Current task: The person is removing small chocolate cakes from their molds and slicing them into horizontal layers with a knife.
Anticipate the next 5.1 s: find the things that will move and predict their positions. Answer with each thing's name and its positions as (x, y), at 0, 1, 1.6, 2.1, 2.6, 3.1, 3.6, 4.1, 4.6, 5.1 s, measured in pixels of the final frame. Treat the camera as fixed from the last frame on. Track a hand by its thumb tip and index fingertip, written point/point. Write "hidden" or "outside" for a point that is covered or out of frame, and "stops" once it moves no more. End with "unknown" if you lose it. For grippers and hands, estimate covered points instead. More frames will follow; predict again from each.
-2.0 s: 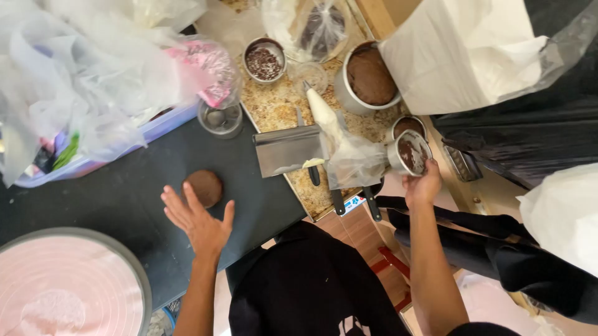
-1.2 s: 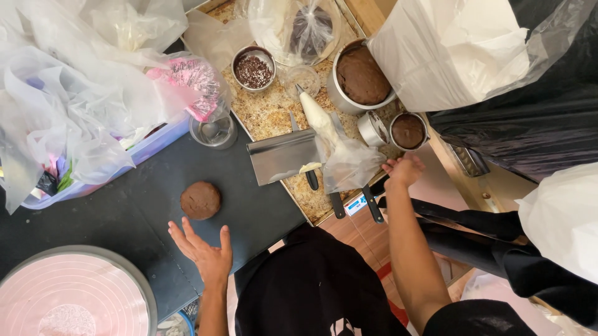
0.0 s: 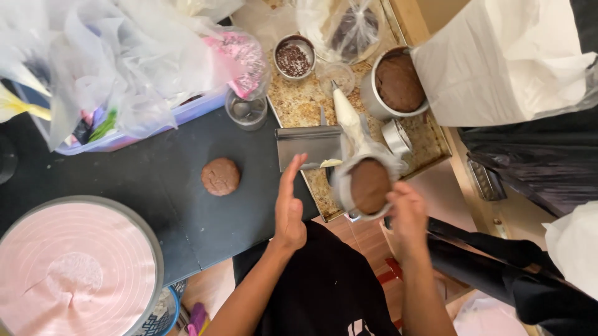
small round metal cake mold: (363, 187) (241, 236) (190, 280) (179, 248) (292, 182) (419, 157) (405, 155) (402, 121) (442, 121) (442, 121)
small brown chocolate cake: (369, 186) (263, 221) (235, 251) (227, 238) (222, 229) (219, 229) (223, 225) (224, 224) (244, 228) (244, 228)
clear plastic bag: (353, 31) (353, 31) (353, 31) (353, 31) (353, 31) (353, 31) (353, 31) (353, 31) (353, 31) (367, 18)
small dark chocolate cake: (354, 33) (354, 33) (354, 33) (354, 33) (354, 33) (354, 33) (354, 33) (354, 33) (354, 33) (364, 24)
left hand: (306, 197)/(298, 161) (210, 228)/(231, 195) outside/(125, 236) (180, 232)/(209, 194) (211, 227)/(201, 210) (235, 228)/(208, 213) (237, 224)/(209, 209) (242, 222)/(208, 209) (239, 222)/(206, 215) (234, 225)/(200, 226)
right hand: (390, 193)/(387, 193) (292, 184)/(260, 183) (262, 266)/(259, 193) (197, 265)/(185, 204) (334, 162)/(311, 153) (433, 164)/(423, 159) (419, 162)/(418, 151) (419, 127)/(429, 125) (426, 109)/(435, 111) (376, 26)/(383, 18)

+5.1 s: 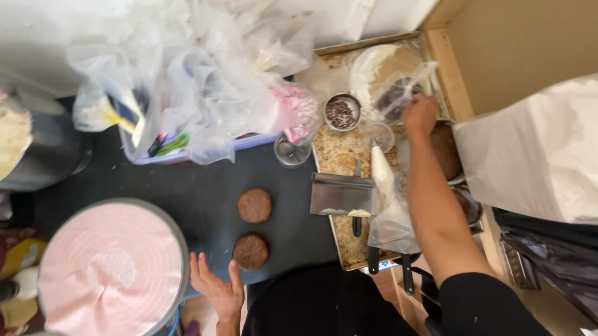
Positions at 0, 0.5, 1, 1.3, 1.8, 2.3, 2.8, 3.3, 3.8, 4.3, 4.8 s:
clear plastic bag: (400, 96) (411, 110) (272, 253) (278, 260) (281, 259) (281, 255) (283, 262) (278, 283) (292, 271) stops
small dark chocolate cake: (396, 100) (407, 111) (275, 258) (279, 264) (280, 271) stops
left hand: (232, 261)/(200, 255) (267, 236)/(230, 216) (245, 222)/(201, 203) (277, 260)/(274, 254) (280, 264)/(277, 260) (292, 260)/(286, 258) (294, 257)/(289, 257) (291, 260)/(291, 267) (295, 265)/(299, 270) (288, 269)/(285, 270) (289, 262)/(284, 260)
right hand: (406, 103)/(414, 99) (447, 115)/(451, 124) (307, 246)/(309, 244) (298, 267)/(296, 260) (295, 262)/(297, 258) (296, 261)/(293, 253) (296, 258)/(294, 254) (298, 266)/(294, 250) (300, 270)/(287, 248) (301, 269)/(291, 246) (295, 274)/(284, 255)

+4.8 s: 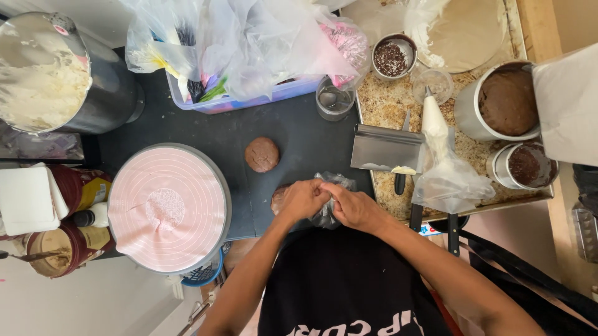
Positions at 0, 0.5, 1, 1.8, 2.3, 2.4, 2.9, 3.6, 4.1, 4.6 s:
clear plastic bag: (331, 199) (328, 199) (321, 197) (326, 172) (324, 173) (322, 173) (312, 172) (324, 183) (324, 181) (330, 184)
small dark chocolate cake: (323, 196) (323, 196) (323, 196) (323, 177) (319, 181) (319, 181) (319, 181) (319, 181) (319, 181) (328, 184)
left hand: (328, 195)/(323, 195) (323, 188)/(322, 192) (295, 169)/(309, 185) (320, 199)/(312, 193) (309, 167)/(308, 167) (302, 166)/(301, 166) (279, 157)/(277, 158) (311, 181)/(317, 170) (298, 167)/(292, 161) (316, 171)/(321, 155)
right hand: (334, 205)/(326, 183) (336, 203)/(337, 180) (342, 204)/(340, 181) (344, 167)/(346, 166) (336, 173)/(340, 170) (340, 172)/(344, 170) (339, 184)/(341, 183) (330, 194)/(336, 180) (375, 193)/(371, 177) (314, 204)/(311, 184)

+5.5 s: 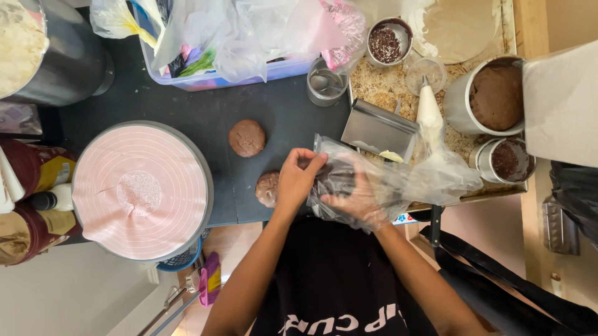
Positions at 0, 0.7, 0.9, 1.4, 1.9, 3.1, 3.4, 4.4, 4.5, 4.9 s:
clear plastic bag: (353, 185) (297, 147) (288, 136) (286, 138) (286, 138) (277, 121) (285, 128) (244, 166) (242, 165) (263, 159)
small dark chocolate cake: (338, 179) (382, 161) (380, 164) (339, 191) (316, 192) (310, 136) stops
small dark chocolate cake: hidden (391, 181) (391, 183) (364, 192) (361, 180) (325, 185) (321, 173) stops
left hand: (321, 154)/(315, 155) (241, 143)/(243, 145) (305, 166)/(271, 132) (345, 217)/(349, 165) (323, 212)/(316, 164) (247, 127)/(244, 121) (258, 148)/(249, 153) (218, 149)/(225, 142) (212, 147)/(219, 142) (238, 142)/(244, 138)
right hand: (325, 199)/(343, 156) (394, 183)/(399, 150) (397, 182)/(399, 150) (361, 202)/(353, 166) (352, 188)/(364, 159) (332, 177)/(340, 159) (307, 149)/(316, 112) (343, 154)/(338, 150) (388, 135)/(378, 137) (426, 152)/(447, 133)

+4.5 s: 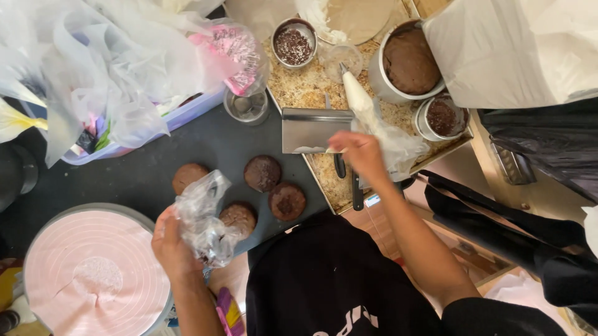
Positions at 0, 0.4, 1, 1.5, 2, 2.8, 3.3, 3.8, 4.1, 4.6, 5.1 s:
clear plastic bag: (207, 219) (225, 206) (241, 202) (276, 201) (222, 272) hidden hidden hidden hidden hidden hidden
piping bag of white cream: (374, 124) (384, 115) (398, 114) (393, 130) stops
left hand: (174, 214)/(180, 206) (196, 200)/(202, 193) (210, 197)/(214, 190) (249, 184)/(254, 173) (223, 294)/(199, 289) outside outside outside outside (201, 226)/(186, 206) (227, 194)/(218, 179)
right hand: (339, 136)/(332, 141) (385, 136)/(397, 112) (405, 122)/(418, 107) (293, 238)/(276, 201) (239, 269)/(226, 261) (172, 298)/(169, 321) (226, 252)/(219, 250) (329, 186)/(320, 180) (364, 165)/(354, 163) (294, 160)/(285, 155) outside

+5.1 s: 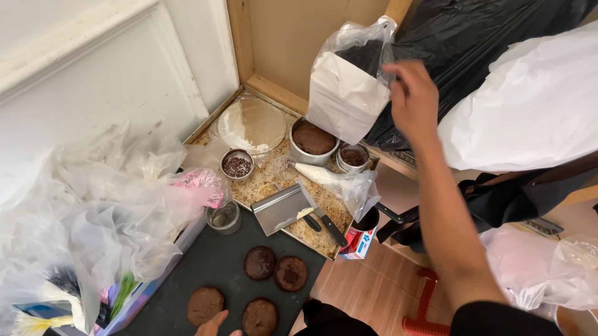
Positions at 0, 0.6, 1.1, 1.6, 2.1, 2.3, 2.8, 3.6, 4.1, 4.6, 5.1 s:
white paper tissue: hidden (389, 42) (257, 252) (262, 304) (236, 290) (237, 297) (242, 310) (228, 282) (238, 272) (234, 275) (265, 267)
left hand: (233, 321)/(223, 310) (233, 323)/(225, 309) (240, 278)/(256, 273) (264, 314)/(268, 310) (247, 298)/(268, 295) (256, 311)/(270, 296) (235, 297)/(244, 292) (235, 295)/(243, 295) (245, 285)/(248, 280) (241, 284)/(243, 282) (272, 285)/(276, 275)
right hand: (395, 84)/(386, 69) (410, 31)/(417, 34) (250, 322)/(250, 310) (263, 315)/(279, 241) outside/(252, 278) outside/(253, 277) outside/(241, 289) (332, 258)/(275, 249) (321, 256)/(266, 253) (313, 251)/(272, 249) (270, 273)/(266, 250)

